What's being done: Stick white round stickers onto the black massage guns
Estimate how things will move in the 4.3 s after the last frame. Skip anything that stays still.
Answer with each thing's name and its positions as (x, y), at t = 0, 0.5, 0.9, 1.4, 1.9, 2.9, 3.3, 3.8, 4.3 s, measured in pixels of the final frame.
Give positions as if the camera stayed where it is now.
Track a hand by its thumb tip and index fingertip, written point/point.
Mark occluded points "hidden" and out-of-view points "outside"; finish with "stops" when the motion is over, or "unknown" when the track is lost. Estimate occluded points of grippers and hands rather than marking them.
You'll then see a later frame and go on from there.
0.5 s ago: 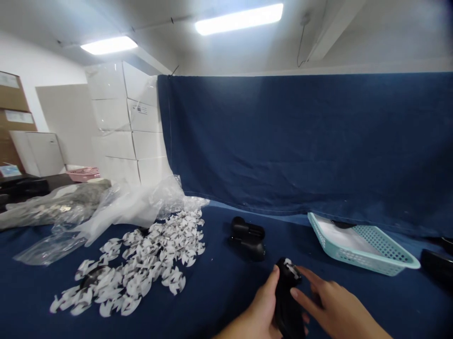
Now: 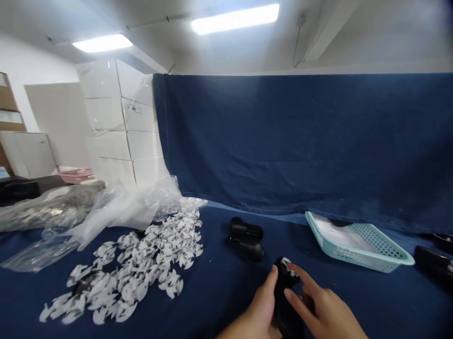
left hand: (275, 264)/(304, 289) (271, 266)/(307, 300) (269, 265)/(304, 302) (270, 265)/(305, 297) (272, 266)/(305, 300) (269, 265)/(304, 302) (267, 264)/(301, 291) (269, 263)/(296, 281) (273, 265)/(302, 290)
right hand: (290, 290)/(286, 266) (297, 272)/(290, 269) (302, 265)/(300, 281) (304, 266)/(295, 276) (300, 268)/(288, 269) (304, 255)/(294, 268) (303, 254)/(294, 272) (298, 261)/(287, 270) (297, 263)/(285, 263)

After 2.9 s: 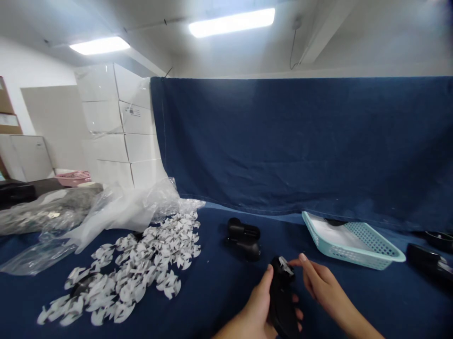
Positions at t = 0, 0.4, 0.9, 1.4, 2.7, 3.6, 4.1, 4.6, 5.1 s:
left hand: (265, 264)/(299, 300) (264, 264)/(296, 289) (265, 263)/(292, 279) (269, 264)/(297, 288) (266, 263)/(293, 286) (268, 264)/(295, 292) (267, 264)/(294, 287) stops
right hand: (299, 254)/(290, 266) (298, 253)/(289, 271) (292, 259)/(283, 269) (292, 262)/(281, 262) (290, 261)/(286, 280) (290, 261)/(280, 263) (293, 258)/(294, 278) (294, 260)/(295, 281) (293, 264)/(284, 267)

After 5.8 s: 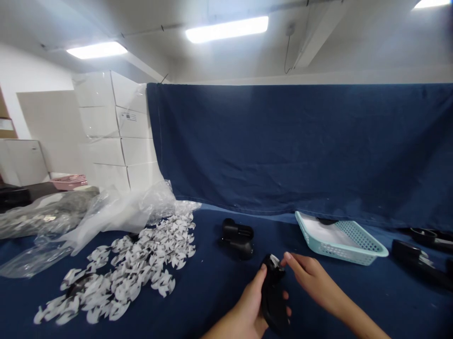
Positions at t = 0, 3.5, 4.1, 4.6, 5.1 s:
black massage gun body: (274, 296) (270, 308) (269, 298) (270, 299) (272, 302)
round black grille cap: (79, 285) (174, 241) (304, 254) (286, 261) (288, 263)
left hand: (261, 264)/(282, 278) (262, 267)/(274, 274) (263, 258)/(283, 280) (264, 259)/(283, 281) (266, 259)/(287, 289)
right hand: (284, 253)/(282, 272) (177, 235)/(178, 229) (305, 245)/(295, 244) (284, 279)/(276, 247) (286, 280)/(275, 249)

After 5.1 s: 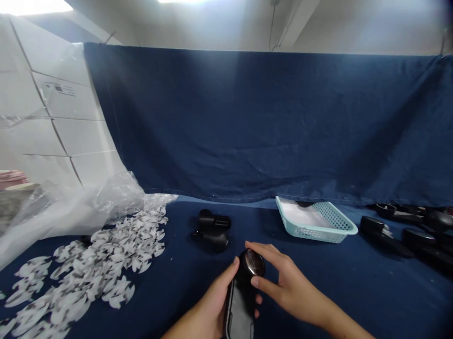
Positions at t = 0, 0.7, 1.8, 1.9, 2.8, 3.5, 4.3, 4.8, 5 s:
round black grille cap: (254, 264) (252, 262) (258, 272) (260, 273) (263, 271) (261, 269) (260, 271) (259, 273) (260, 269)
left hand: (238, 255)/(258, 284) (237, 257)/(250, 268) (243, 260)/(250, 267) (244, 262)/(250, 267) (247, 264)/(251, 266) (246, 264)/(250, 263) (247, 266)/(250, 264) (245, 265)/(247, 262) (246, 264)/(248, 261)
right hand: (255, 278)/(245, 245) (249, 277)/(249, 242) (267, 295)/(245, 255) (268, 289)/(247, 263) (258, 276)/(259, 261) (266, 289)/(255, 258) (261, 286)/(251, 263) (264, 289)/(248, 263) (258, 289)/(249, 249)

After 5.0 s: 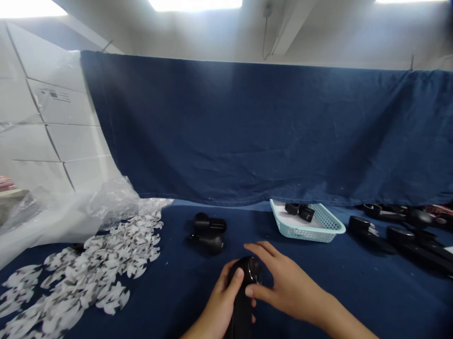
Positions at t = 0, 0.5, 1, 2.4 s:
black massage gun body: (243, 305) (242, 306) (237, 308) (251, 301)
round black grille cap: (254, 269) (254, 270) (252, 272) (270, 276)
left hand: (240, 265)/(243, 263) (241, 266)/(241, 263) (237, 261)/(248, 275) (262, 323)/(259, 281)
right hand: (252, 288)/(243, 250) (251, 280)/(245, 267) (245, 281)/(242, 263) (270, 283)/(263, 265)

